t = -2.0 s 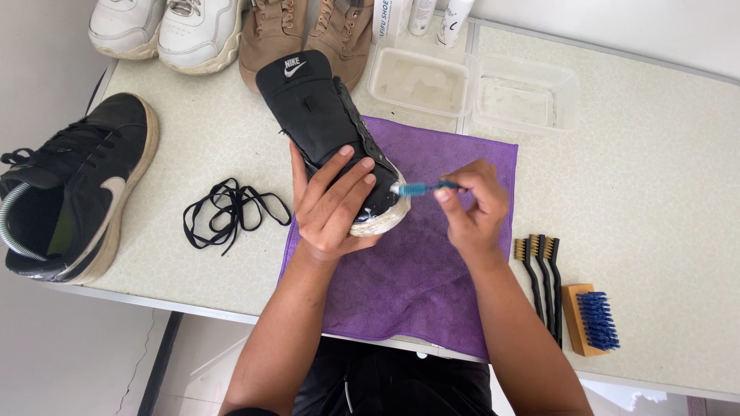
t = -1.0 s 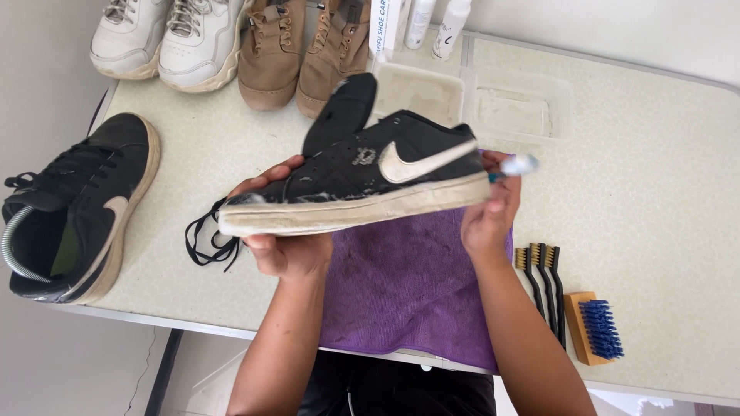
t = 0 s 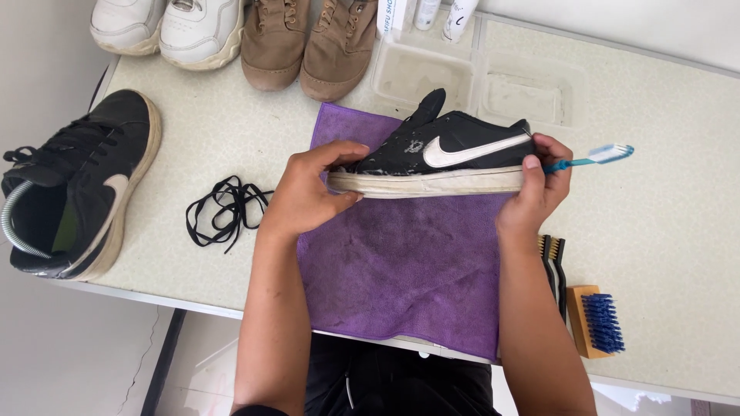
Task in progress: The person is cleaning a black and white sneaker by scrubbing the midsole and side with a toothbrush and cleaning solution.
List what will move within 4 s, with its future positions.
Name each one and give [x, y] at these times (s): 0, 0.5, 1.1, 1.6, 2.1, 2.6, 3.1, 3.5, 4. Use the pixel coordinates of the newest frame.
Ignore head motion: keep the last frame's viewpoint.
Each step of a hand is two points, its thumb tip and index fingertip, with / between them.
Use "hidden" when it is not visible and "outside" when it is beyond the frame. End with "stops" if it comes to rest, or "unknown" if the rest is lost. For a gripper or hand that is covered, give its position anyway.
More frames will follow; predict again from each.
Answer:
unlaced black and white Nike sneaker: [430, 156] [405, 153] [403, 150] stops
blue toothbrush: [582, 162] [482, 148] [446, 177] [457, 170] [457, 179] [449, 175] [467, 170] [463, 167] [462, 178]
left hand: [357, 196]/[367, 150] [329, 188]/[350, 150] [388, 188]/[378, 148] [385, 182]/[376, 149] [387, 182]/[376, 149] [399, 182]/[375, 147] [408, 179]/[375, 146] stops
right hand: [532, 158]/[541, 139] [479, 161]/[490, 143] [457, 173]/[471, 169] [463, 171]/[482, 175] [468, 173]/[487, 176] [463, 173]/[479, 177] [476, 172]/[494, 175] [474, 167]/[489, 173] [475, 173]/[494, 178]

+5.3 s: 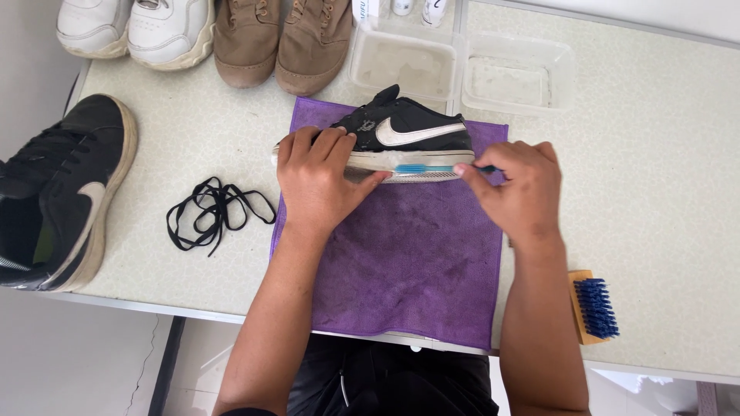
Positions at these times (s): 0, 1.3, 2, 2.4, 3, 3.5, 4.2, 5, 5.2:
unlaced black and white Nike sneaker: [382, 138] [376, 139] [376, 140] [376, 140] [376, 140] [376, 140] [370, 137] [349, 148] [346, 149]
blue toothbrush: [445, 169] [459, 63] [469, 81] [480, 92] [446, 156] [447, 157] [448, 150] [423, 158] [420, 161]
left hand: [388, 171]/[352, 137] [391, 168]/[349, 142] [394, 167]/[370, 139] [392, 171]/[374, 140] [395, 170]/[381, 139] [394, 170]/[379, 138] [357, 174]/[345, 132] [347, 190]/[343, 132] [350, 186]/[356, 125]
right hand: [459, 163]/[478, 167] [486, 69]/[476, 68] [495, 91]/[490, 85] [507, 110]/[503, 106] [454, 155]/[470, 157] [458, 156]/[476, 156] [456, 151]/[471, 151] [434, 157]/[450, 158] [433, 160]/[449, 161]

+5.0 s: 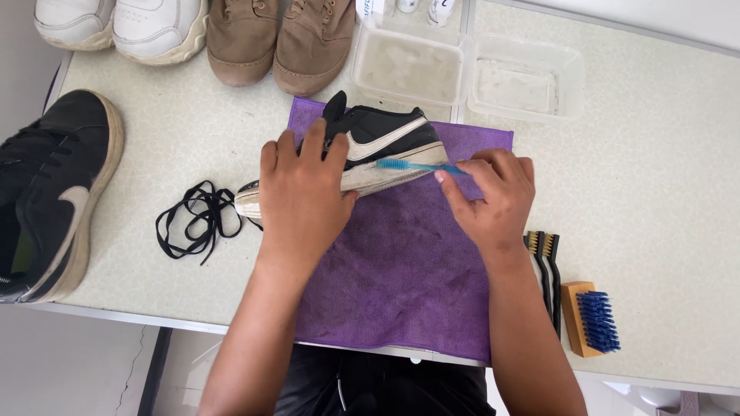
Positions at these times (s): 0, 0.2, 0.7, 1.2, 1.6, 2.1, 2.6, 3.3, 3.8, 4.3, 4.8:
blue toothbrush: [428, 168] [424, 171] [439, 163] [417, 178] [434, 173] [438, 162] [429, 173] [426, 175] [440, 165] [418, 178] [433, 177]
left hand: [348, 199]/[344, 140] [350, 194]/[358, 131] [353, 191]/[362, 140] stops

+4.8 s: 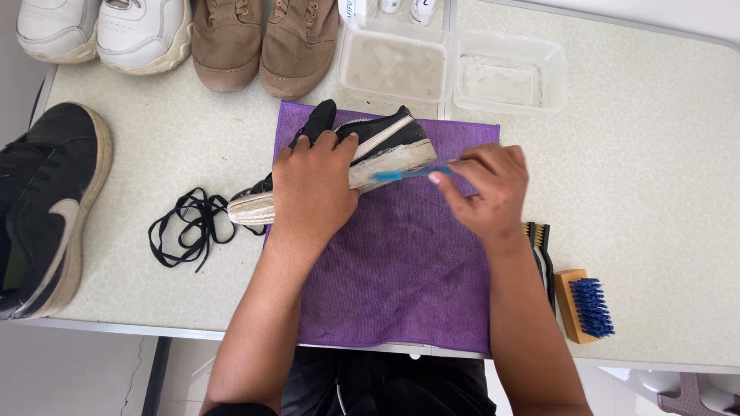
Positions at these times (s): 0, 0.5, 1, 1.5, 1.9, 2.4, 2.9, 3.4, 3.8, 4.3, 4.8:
blue toothbrush: [423, 172] [434, 162] [411, 169] [406, 180] [424, 182] [430, 175] [430, 164] [397, 179] [398, 181] [404, 181] [425, 167]
right hand: [435, 168]/[449, 168] [442, 161]/[455, 162] [424, 172]/[436, 172] [423, 176]/[436, 175] [434, 175]/[449, 172] [440, 169]/[457, 167] [437, 164]/[451, 163] [411, 176]/[426, 176] [411, 176]/[425, 178] [420, 175]/[432, 175] [435, 167]/[447, 171]

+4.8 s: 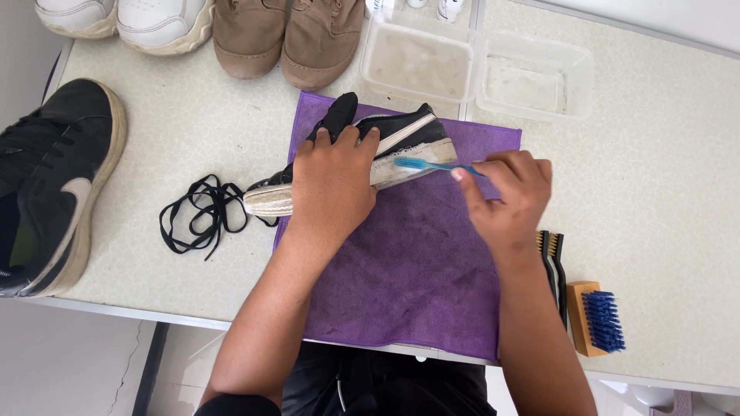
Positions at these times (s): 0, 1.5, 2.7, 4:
blue toothbrush: [445, 168] [419, 175] [432, 174] [450, 167]
right hand: [455, 169]/[467, 173] [430, 174]/[444, 177] [444, 171]/[457, 174] [456, 164]/[473, 168]

